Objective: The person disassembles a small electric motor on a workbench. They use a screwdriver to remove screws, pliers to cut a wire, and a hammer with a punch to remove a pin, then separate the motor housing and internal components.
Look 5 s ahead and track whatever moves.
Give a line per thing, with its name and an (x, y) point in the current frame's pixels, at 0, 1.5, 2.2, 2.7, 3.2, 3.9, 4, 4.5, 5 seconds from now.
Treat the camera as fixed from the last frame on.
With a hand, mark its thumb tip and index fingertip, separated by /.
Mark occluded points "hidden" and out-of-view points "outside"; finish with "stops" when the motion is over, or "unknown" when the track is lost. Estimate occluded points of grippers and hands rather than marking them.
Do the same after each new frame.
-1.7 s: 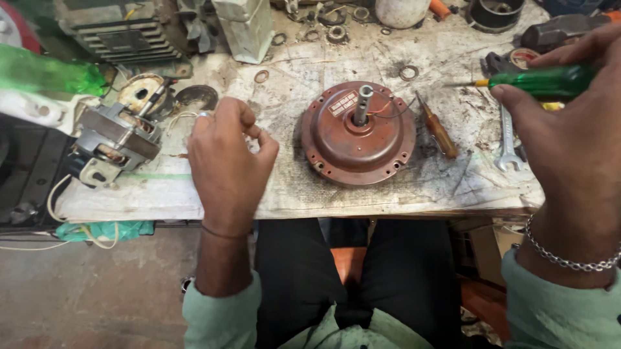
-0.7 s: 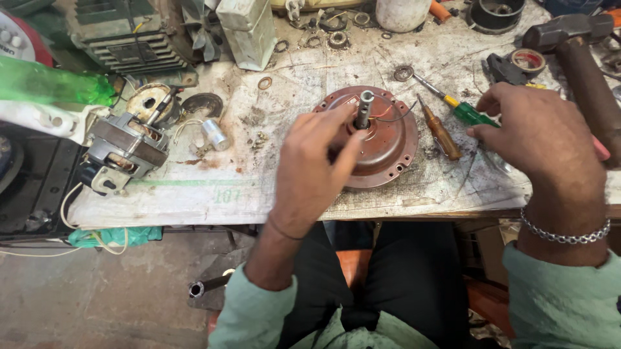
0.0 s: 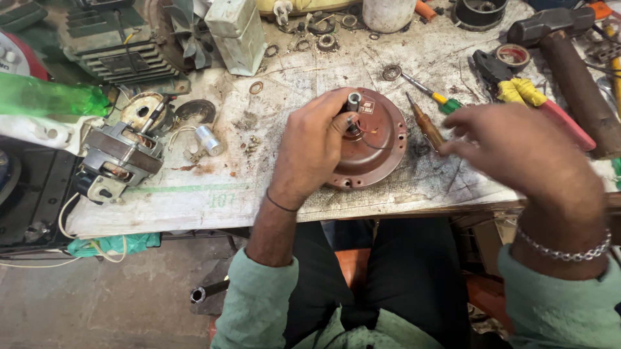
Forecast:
red and yellow pliers: (519, 92) (427, 162) (397, 146) (394, 153) (493, 121) (496, 90) (497, 92) (503, 94) (503, 94)
thin red and black wire: (365, 139) (351, 132) (351, 139) (348, 142) (289, 104) (269, 101) (267, 101) (251, 98) (251, 98)
left hand: (352, 112)/(355, 92) (351, 145)/(345, 144) (353, 146)/(349, 148) (349, 150)/(345, 153) (285, 109)/(280, 115) (272, 106)/(257, 74) (303, 108)/(295, 63) (356, 124)/(362, 92) (353, 113)/(294, 89)
right hand: (448, 154)/(459, 134) (464, 205)/(449, 189) (424, 179)/(432, 165) (411, 186)/(430, 195) (497, 165)/(503, 152) (492, 112)/(519, 84) (481, 118)/(503, 88) (472, 133)/(482, 109) (385, 192)/(387, 96)

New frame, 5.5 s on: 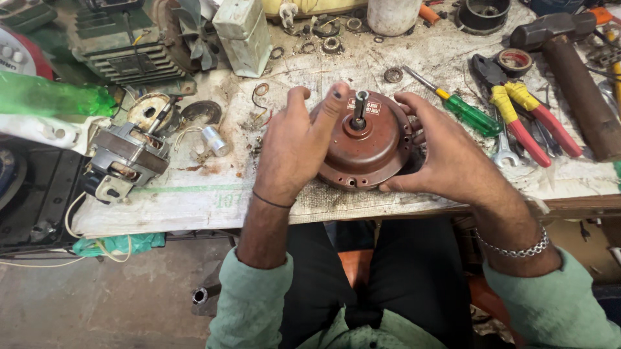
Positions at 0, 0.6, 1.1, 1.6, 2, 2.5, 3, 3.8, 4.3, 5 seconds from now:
reddish-brown motor top cover: (359, 139) (356, 120) (346, 109) (275, 95) (266, 103) (272, 115) (280, 114) (347, 141) (344, 136) (350, 143)
motor bottom cover with yellow ring: hidden (346, 181) (346, 181) (354, 141) (390, 115) (368, 99) (357, 93) stops
stator with copper coils and shaft: (359, 112) (368, 74) (288, 89) (298, 103) (289, 112) (291, 123) (301, 123) (369, 146) stops
left hand: (343, 90)/(307, 99) (362, 100)/(319, 95) (292, 75)/(332, 78) (234, 78)/(282, 42) (246, 107)/(275, 61) (236, 115)/(303, 96) (239, 105)/(303, 66) (331, 189)/(354, 100) (327, 178)/(363, 119) (336, 179)/(364, 124)
right hand: (385, 192)/(397, 99) (381, 183)/(408, 91) (391, 170)/(400, 92) (380, 201)/(374, 162) (404, 169)/(406, 138) (386, 152)/(387, 119) (339, 178)/(346, 69) (354, 167)/(357, 165) (444, 90)/(426, 129) (363, 192)/(385, 97)

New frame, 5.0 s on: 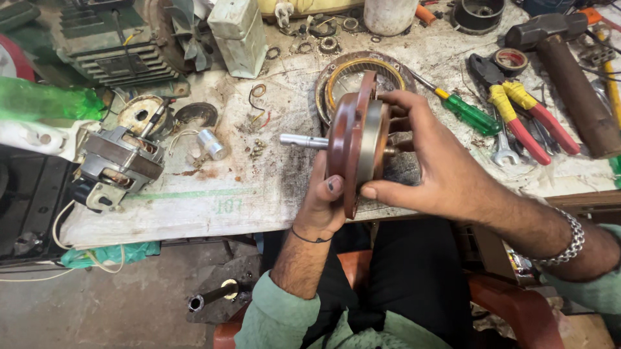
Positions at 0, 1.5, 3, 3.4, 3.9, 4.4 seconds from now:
reddish-brown motor top cover: (351, 143) (334, 139) (383, 80) (388, 90) (393, 105) (382, 109)
stator with copper coils and shaft: (374, 143) (356, 139) (406, 107) (417, 119) (414, 135) (397, 131)
heavy hammer: (563, 65) (563, 65) (510, 176) (544, 193) (518, 198) (564, 278)
left hand: (340, 181)/(364, 125) (349, 178)/(320, 108) (388, 129)/(360, 46) (389, 147)/(374, 58) (394, 98)/(380, 45) (401, 50)/(371, 70)
right hand: (367, 194)/(387, 97) (439, 79)/(449, 36) (464, 219)/(471, 205) (469, 229)/(471, 214) (473, 239)/(474, 223) (464, 271)/(472, 240)

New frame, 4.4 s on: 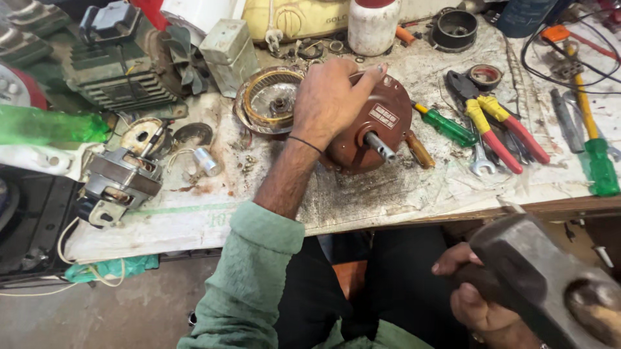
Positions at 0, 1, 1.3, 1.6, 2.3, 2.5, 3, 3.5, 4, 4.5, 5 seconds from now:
reddish-brown motor top cover: (369, 123) (365, 128) (369, 129) (370, 129) (381, 126) (378, 126) (358, 84) (285, 108) (354, 184) (357, 180) (364, 181)
stator with copper coils and shaft: (377, 144) (382, 155) (389, 158) (388, 156) (388, 142) (387, 142) (375, 124) (362, 105) (354, 103) stops
heavy hammer: (539, 281) (542, 282) (533, 289) (488, 245) (449, 208) (582, 312) (540, 75) (518, 59) (535, 79) stops
left hand: (382, 69)/(357, 87) (382, 73)/(364, 88) (386, 77)/(367, 92) (389, 69)/(373, 85) (402, 74)/(381, 86) (398, 65)/(381, 79) (312, 21)/(333, 41) (242, 95)/(247, 98) (379, 235)/(348, 217) (382, 240)/(341, 145) (382, 251)/(357, 170)
right hand: (451, 278)/(458, 247) (453, 275)/(454, 255) (458, 282)/(457, 277) (441, 271)/(447, 268) (449, 251)/(457, 234) (491, 283)/(492, 266) (544, 126)/(577, 107) (465, 99)/(479, 64) (366, 82)/(377, 70) (373, 83)/(387, 78) (405, 172)/(405, 140)

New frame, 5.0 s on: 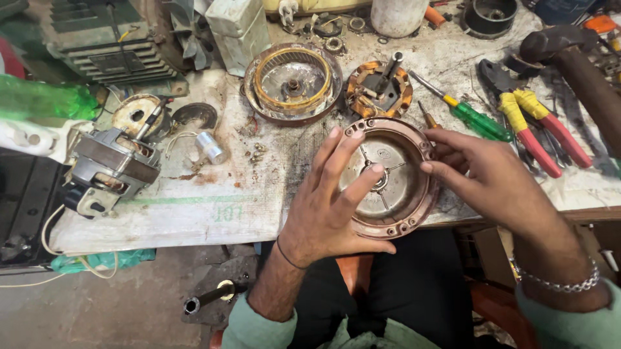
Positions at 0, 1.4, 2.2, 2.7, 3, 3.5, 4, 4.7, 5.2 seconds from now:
reddish-brown motor top cover: (380, 177) (389, 179) (379, 182) (370, 180) (369, 170) (346, 188) (344, 185) (347, 183) (353, 182)
small amber-handled screwdriver: (430, 120) (430, 120) (430, 120) (430, 120) (430, 120) (430, 120) (443, 127) (448, 141) (448, 141)
left hand: (397, 253)/(381, 168) (391, 254)/(353, 201) (392, 268)/(329, 187) (380, 274)/(297, 154) (373, 241)/(336, 142) (352, 252)/(317, 155) (370, 246)/(318, 136) (378, 242)/(320, 131) (384, 240)/(322, 125)
right hand: (423, 169)/(425, 135) (451, 178)/(449, 136) (438, 174)/(427, 138) (429, 173)/(420, 140) (433, 172)/(420, 142) (411, 184)/(397, 154) (440, 156)/(437, 140) (495, 69)/(512, 50) (457, 32)/(488, 14)

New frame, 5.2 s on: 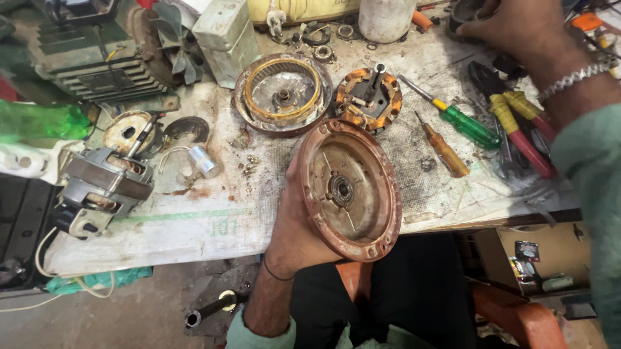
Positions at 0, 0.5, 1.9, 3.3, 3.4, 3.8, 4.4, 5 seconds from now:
reddish-brown motor top cover: (348, 190) (330, 181) (284, 170) (271, 173) (273, 174) (287, 175) stops
black metal cup: (473, 17) (439, 106) (389, 182) (389, 174) stops
left hand: (382, 247)/(314, 134) (377, 234)/(299, 134) (337, 230)/(295, 165) (327, 230)/(305, 182) (327, 233)/(307, 187) (326, 239)/(313, 198) (326, 237)/(317, 200) (321, 236)/(309, 192)
right hand: (446, 34)/(476, 15) (439, 140)/(457, 67) (388, 213)/(390, 151) (375, 203)/(394, 141) stops

